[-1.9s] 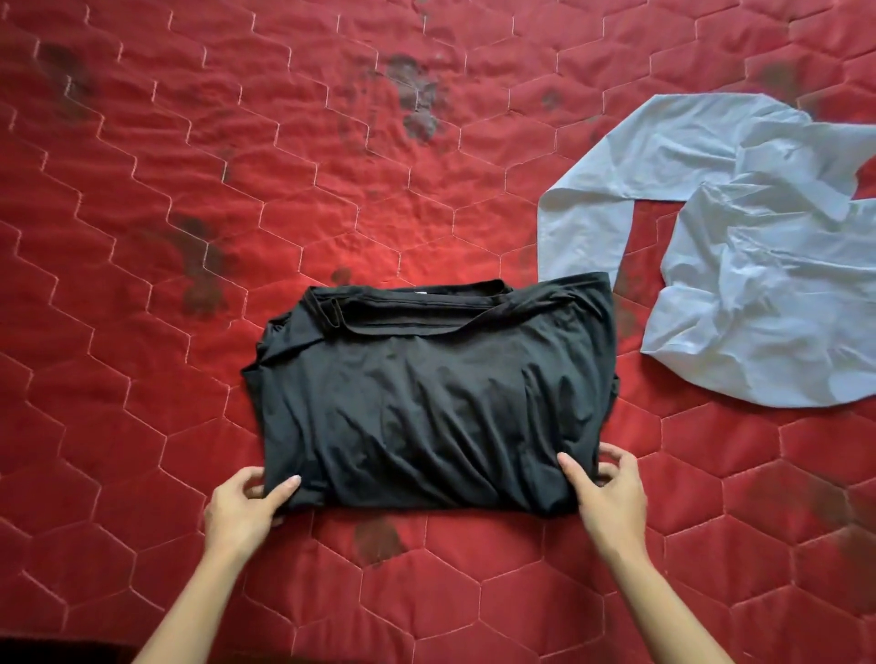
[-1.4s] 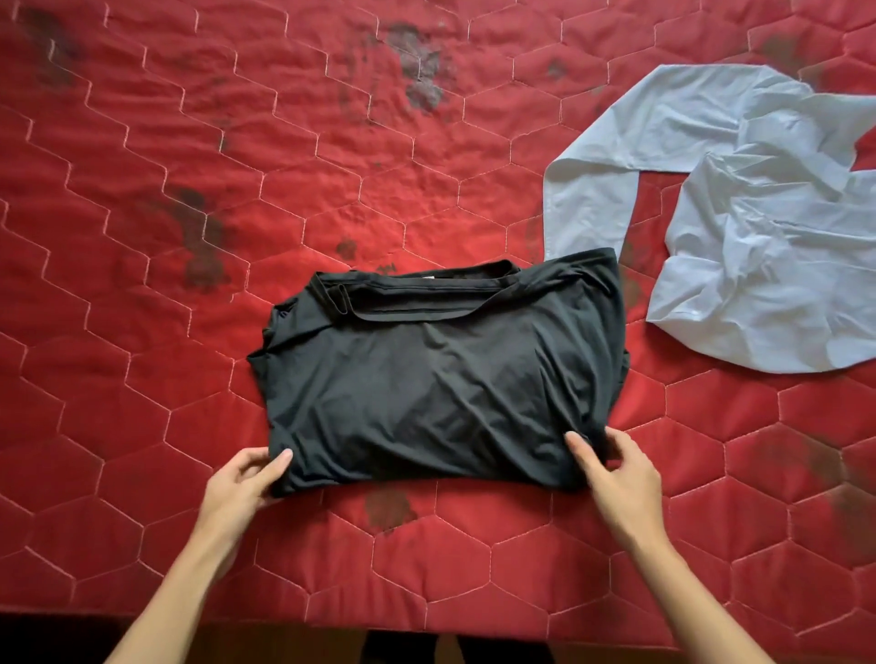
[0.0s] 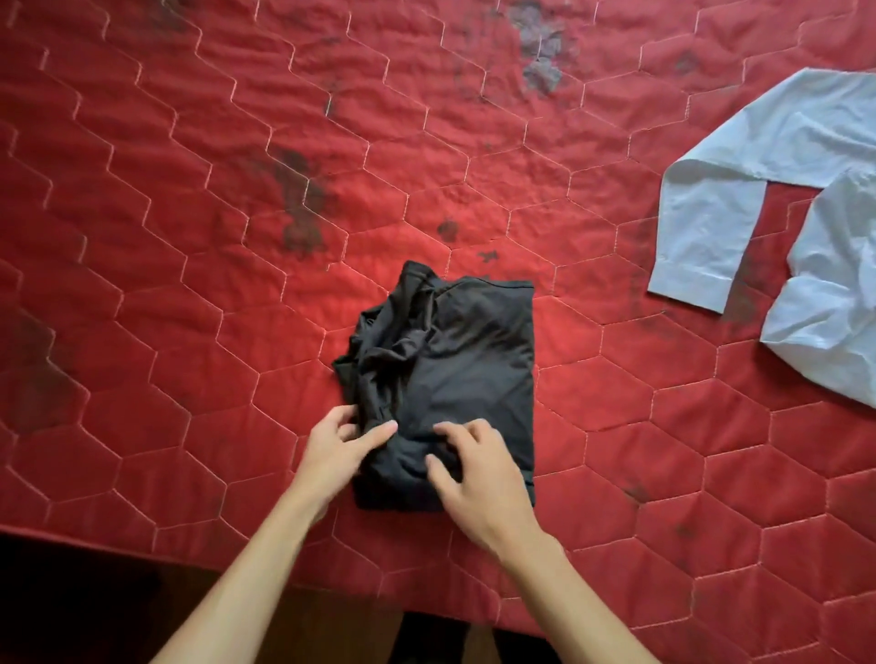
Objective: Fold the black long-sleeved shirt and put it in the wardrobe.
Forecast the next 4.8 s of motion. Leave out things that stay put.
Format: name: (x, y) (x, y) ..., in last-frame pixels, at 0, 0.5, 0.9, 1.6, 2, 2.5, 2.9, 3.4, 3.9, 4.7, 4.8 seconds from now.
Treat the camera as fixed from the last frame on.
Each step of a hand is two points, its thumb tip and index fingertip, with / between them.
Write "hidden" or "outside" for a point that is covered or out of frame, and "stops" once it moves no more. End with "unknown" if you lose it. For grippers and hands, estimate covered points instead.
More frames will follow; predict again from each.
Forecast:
black long-sleeved shirt: (445, 387) (436, 407) (441, 429) hidden hidden hidden hidden hidden hidden hidden hidden
left hand: (395, 425)/(376, 415) (371, 424)/(347, 441) (389, 475)/(388, 451) unknown
right hand: (428, 459)/(435, 422) (483, 475)/(486, 472) (494, 489)/(509, 476) unknown

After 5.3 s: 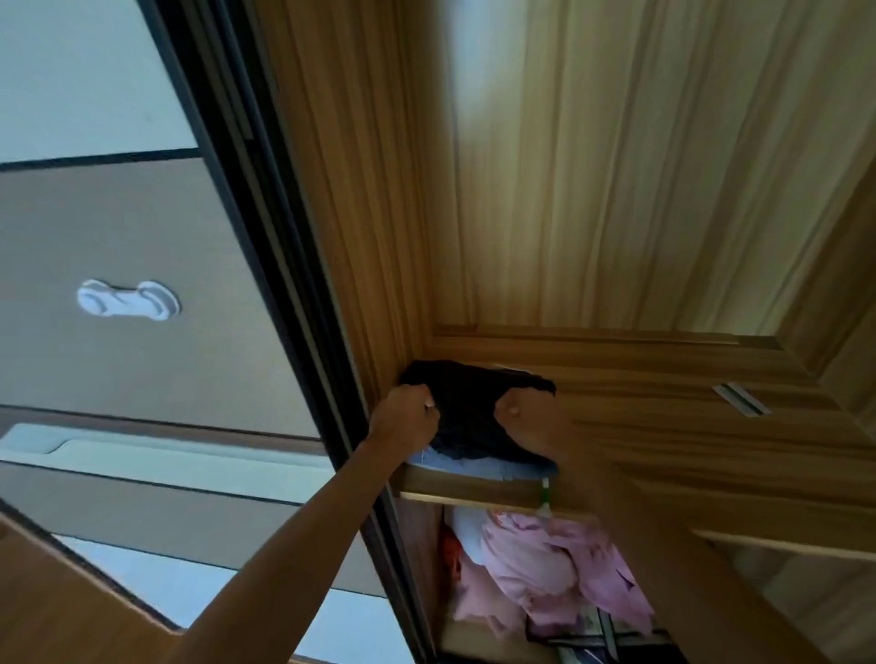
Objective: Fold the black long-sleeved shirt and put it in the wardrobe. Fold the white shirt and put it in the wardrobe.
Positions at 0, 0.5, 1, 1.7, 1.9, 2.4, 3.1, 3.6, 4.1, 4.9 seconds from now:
left hand: (429, 406)/(430, 406) (275, 581)/(278, 581) outside unknown
right hand: (501, 405)/(503, 420) (384, 560)/(392, 586) outside outside unknown

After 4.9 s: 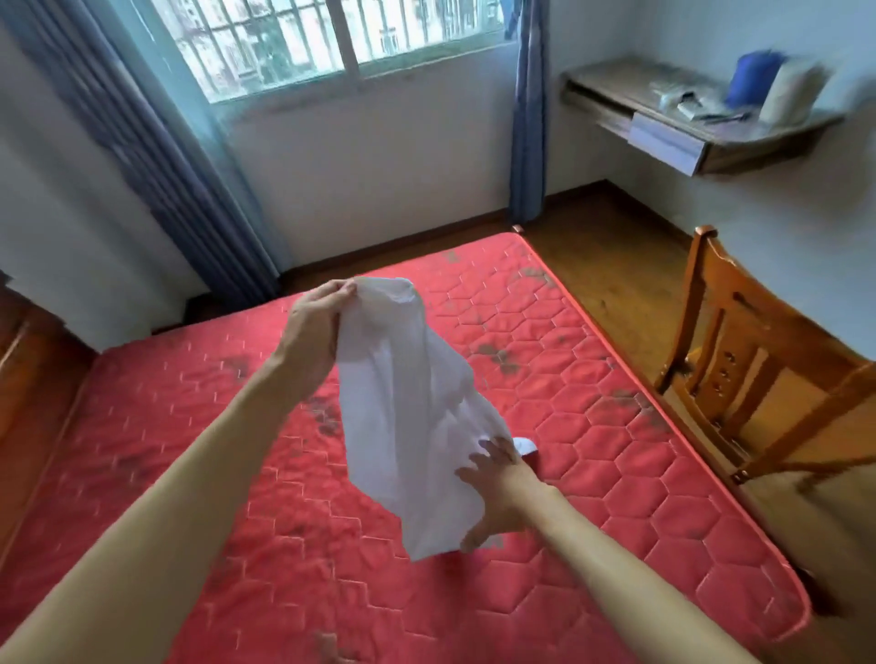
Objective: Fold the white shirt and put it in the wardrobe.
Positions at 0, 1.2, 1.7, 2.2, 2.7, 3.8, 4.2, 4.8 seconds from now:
white button-up shirt: (411, 424) (308, 396) (278, 268) (269, 289) (383, 570) (407, 601) stops
left hand: (360, 291)/(369, 299) (61, 308)/(73, 326) (5, 171)/(43, 153) outside/(15, 291) outside outside outside outside
right hand: (466, 547)/(457, 465) (493, 232)/(483, 230) (420, 130)/(408, 130) (460, 223)/(430, 209) (531, 615)/(501, 606) outside outside outside

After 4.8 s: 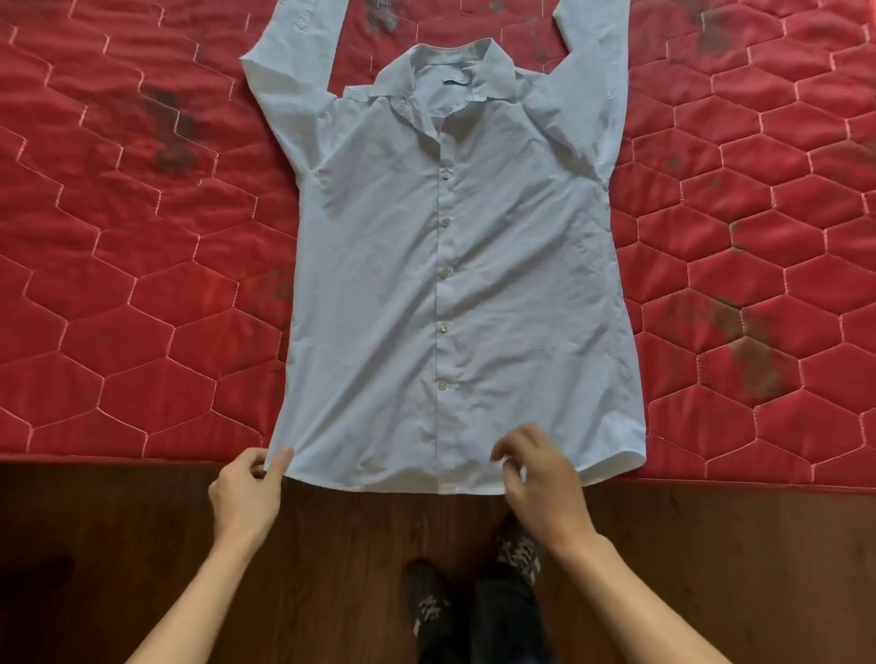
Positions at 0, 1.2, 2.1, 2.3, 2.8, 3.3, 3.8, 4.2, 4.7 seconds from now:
white button-up shirt: (454, 274) (454, 186) (380, 122) (355, 110) outside (403, 159) (442, 208) (446, 208) (450, 252)
left hand: (288, 447)/(280, 460) (288, 143)/(285, 159) (65, 70)/(63, 72) (15, 91)/outside (47, 15)/outside (243, 117)/(253, 58) (324, 175)/(311, 133) (302, 160)/(287, 139) (353, 172)/(355, 144)
right hand: (512, 464)/(494, 457) (374, 184)/(357, 157) (325, 176)/(335, 164) (285, 152)/(290, 148) outside (371, 74)/(383, 78) (480, 129)/(544, 129) (550, 163)/(548, 177) (599, 151)/(624, 156)

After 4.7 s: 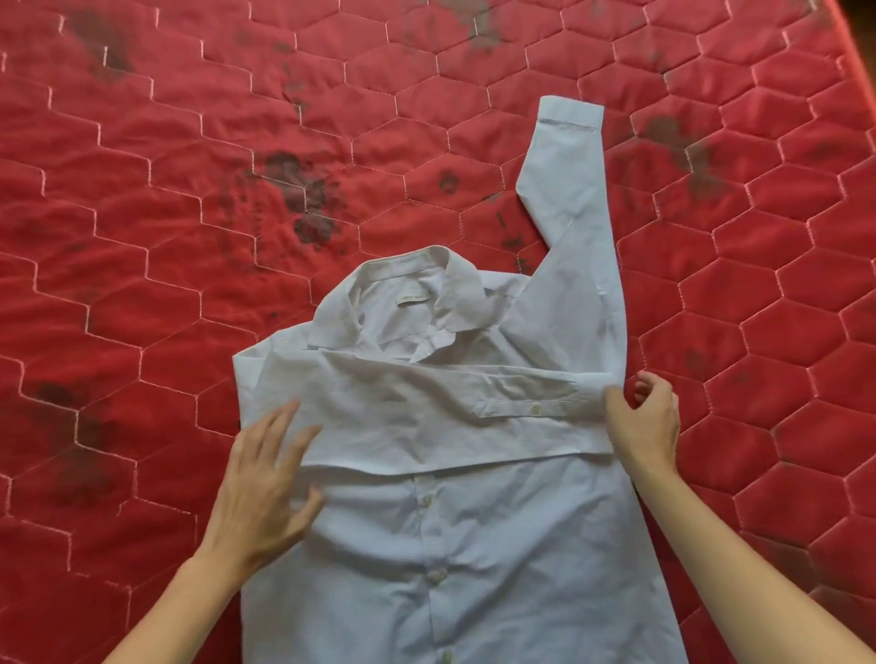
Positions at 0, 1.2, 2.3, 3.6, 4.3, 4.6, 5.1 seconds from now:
white button-up shirt: (445, 479) (479, 422) (481, 486) (479, 566) (479, 524) (450, 399) (437, 398)
left hand: (314, 486)/(310, 431) (581, 444)/(571, 392) (335, 409)/(354, 422) outside outside (225, 354)/(235, 347) (433, 432)/(418, 388)
right hand: (609, 385)/(638, 377) outside (386, 472)/(349, 412) outside (744, 520)/(741, 547) (644, 261)/(622, 276) (478, 409)/(473, 355)

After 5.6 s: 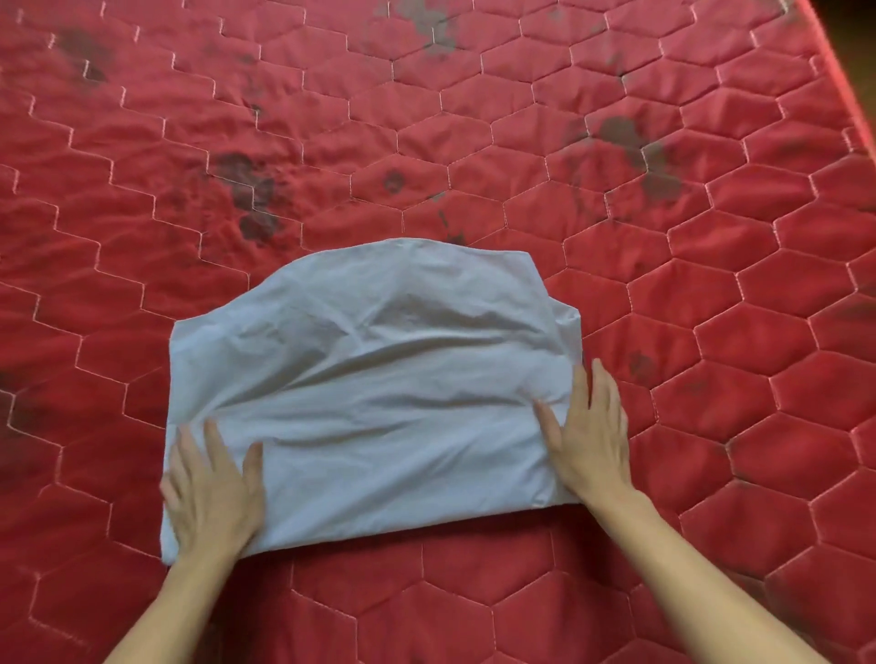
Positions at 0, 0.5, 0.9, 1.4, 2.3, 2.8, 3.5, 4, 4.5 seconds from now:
white button-up shirt: (376, 400) (368, 399) (221, 401) (265, 409) (240, 401) (245, 397) (213, 424) (178, 546) (214, 447)
left hand: (255, 450)/(208, 428) (189, 459)/(182, 466) (156, 451)/(174, 459) (170, 464)/(169, 471) (135, 372)/(137, 370) (234, 414)/(247, 375) (143, 508)/(116, 452) (58, 661)/(94, 630) (173, 454)/(158, 401)
right hand: (544, 398)/(583, 366) (502, 410)/(504, 409) (148, 448)/(164, 427) (217, 510)/(208, 477) (279, 452)/(295, 397) (267, 444)/(277, 393) (299, 538)/(296, 480) (333, 632)/(295, 621) (295, 399)/(307, 356)

